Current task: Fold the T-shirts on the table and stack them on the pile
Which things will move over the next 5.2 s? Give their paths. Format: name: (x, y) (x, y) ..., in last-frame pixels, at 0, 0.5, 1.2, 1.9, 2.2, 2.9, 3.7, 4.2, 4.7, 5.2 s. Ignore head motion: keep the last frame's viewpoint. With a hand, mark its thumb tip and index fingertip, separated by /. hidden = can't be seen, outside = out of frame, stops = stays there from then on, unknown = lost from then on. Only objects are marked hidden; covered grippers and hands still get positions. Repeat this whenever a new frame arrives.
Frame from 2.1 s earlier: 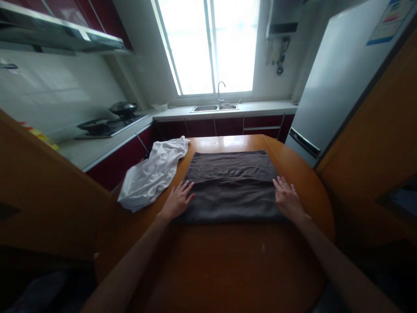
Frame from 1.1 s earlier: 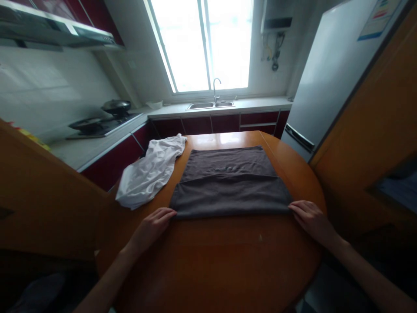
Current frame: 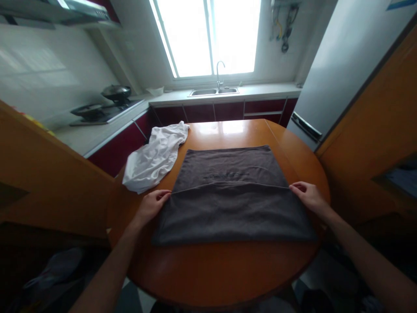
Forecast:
dark gray T-shirt: (231, 193) (231, 192) (231, 193) (231, 193) (231, 193) (231, 193) (230, 195) (231, 214) (233, 203) (232, 192)
left hand: (172, 194)/(172, 193) (170, 189)/(168, 191) (224, 199)/(226, 185) (224, 207)/(225, 190) (223, 209)/(225, 193) (205, 214)/(210, 199) (157, 240)/(165, 235) (135, 260)/(146, 254) (132, 205)/(137, 203) (179, 170)/(178, 171)
right hand: (288, 186)/(290, 189) (291, 180)/(293, 184) (242, 196)/(242, 182) (246, 205)/(245, 189) (256, 205)/(256, 189) (286, 206)/(283, 193) (312, 237)/(304, 228) (339, 254)/(332, 249) (339, 192)/(334, 192) (281, 165)/(283, 166)

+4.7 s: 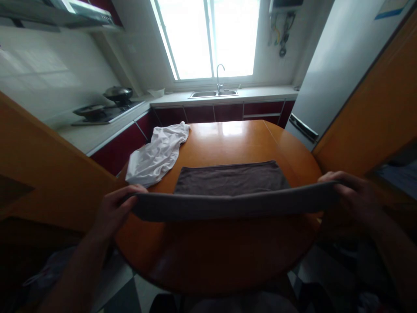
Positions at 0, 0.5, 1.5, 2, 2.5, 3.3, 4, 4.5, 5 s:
dark gray T-shirt: (233, 193) (231, 187) stops
left hand: (138, 196)/(142, 196) (181, 167)/(180, 168) (184, 164)/(182, 161) (230, 176)/(229, 166) (232, 177)/(233, 167) (232, 177)/(233, 167) (233, 179)/(233, 168) (233, 178)/(233, 168) (184, 170)/(180, 165)
right hand: (331, 185)/(327, 186) (279, 162)/(281, 164) (271, 157)/(272, 155) (236, 174)/(236, 164) (246, 166)/(249, 156) (243, 169)/(246, 159) (238, 174)/(239, 165) stops

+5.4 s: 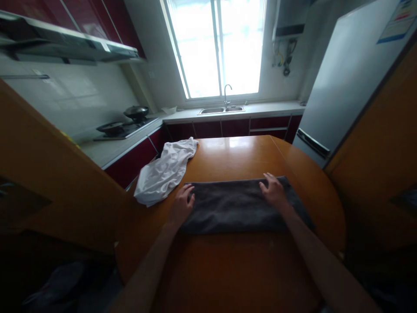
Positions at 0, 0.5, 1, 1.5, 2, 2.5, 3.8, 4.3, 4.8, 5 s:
dark gray T-shirt: (240, 206) (235, 205) (226, 205) (207, 213) (207, 205) stops
left hand: (194, 195)/(196, 188) (211, 206)/(217, 200) (214, 205)/(219, 199) (212, 200)/(212, 189) (191, 199)/(191, 185) (187, 200)/(188, 187) (188, 189)/(192, 180) (201, 192)/(201, 183) stops
right hand: (263, 183)/(265, 175) (296, 198)/(297, 200) (268, 181)/(269, 174) (214, 203)/(210, 198) (236, 195)/(233, 188) (224, 237)/(213, 218) (224, 228)/(212, 218) (225, 187)/(224, 176) (222, 190)/(222, 179) (230, 226)/(220, 209)

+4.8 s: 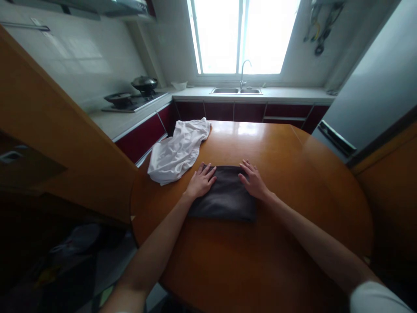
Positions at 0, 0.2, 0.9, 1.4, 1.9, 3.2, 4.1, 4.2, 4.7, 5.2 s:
dark gray T-shirt: (223, 193) (223, 193) (223, 193) (223, 193) (223, 193) (224, 192) (248, 190) (266, 186) (320, 165) (335, 157)
left hand: (216, 178)/(216, 168) (216, 178)/(216, 168) (215, 177)/(215, 167) (216, 177)/(216, 167) (216, 178)/(216, 167) (201, 181)/(197, 183) (219, 182)/(214, 181) (236, 179)/(231, 178) (291, 159)/(287, 159) (298, 146)/(294, 142)
right hand: (240, 177)/(239, 166) (248, 215)/(239, 197) (258, 217)/(240, 197) (248, 213)/(241, 193) (239, 173)/(244, 163) (251, 190)/(255, 197) (270, 187)/(271, 189) (287, 184)/(287, 186) (346, 157)/(348, 158) (297, 165)/(304, 155)

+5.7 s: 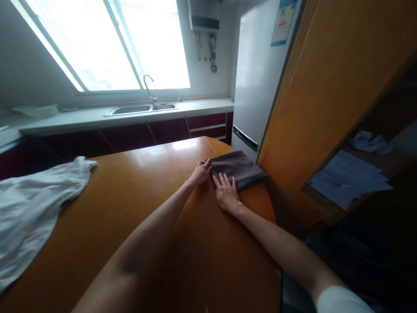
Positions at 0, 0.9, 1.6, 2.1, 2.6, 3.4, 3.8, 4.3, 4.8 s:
dark gray T-shirt: (237, 170) (232, 181) stops
white T-shirt: (31, 209) (31, 209) (31, 209) (31, 209) (31, 209) outside outside outside (44, 251)
left hand: (210, 167)/(209, 160) (157, 205)/(162, 194) (140, 254)/(145, 236) (138, 258)/(143, 238) (109, 263)/(119, 246) outside unknown
right hand: (218, 189)/(214, 176) (189, 225)/(186, 213) (156, 241)/(158, 225) (159, 239)/(157, 227) (157, 248)/(152, 236) (159, 262)/(160, 244) (160, 263)/(159, 251) (161, 262)/(162, 249) (163, 260)/(162, 248)

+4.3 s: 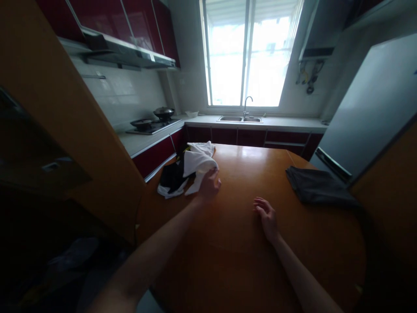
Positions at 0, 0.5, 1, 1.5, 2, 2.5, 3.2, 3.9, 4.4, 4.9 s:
white T-shirt: (199, 165) (211, 172) (224, 184) (236, 196) (258, 215) (254, 211) (257, 241) (240, 155) (234, 167) (242, 172)
left hand: (217, 179)/(218, 170) (214, 191)/(215, 188) (234, 216)/(239, 220) (231, 214)/(236, 198) (250, 233)/(249, 232) (239, 210)/(243, 205) (230, 226)/(220, 228) (221, 132)/(218, 119) (226, 189)/(226, 179) (226, 179)/(226, 175)
right hand: (257, 206)/(255, 201) (258, 206)/(256, 200) (254, 207)/(250, 202) (267, 220)/(264, 210) (304, 219)/(304, 218) (287, 258)/(293, 246) (327, 243)/(324, 244) (284, 133)/(288, 128) (246, 190)/(246, 183) (270, 173)/(271, 175)

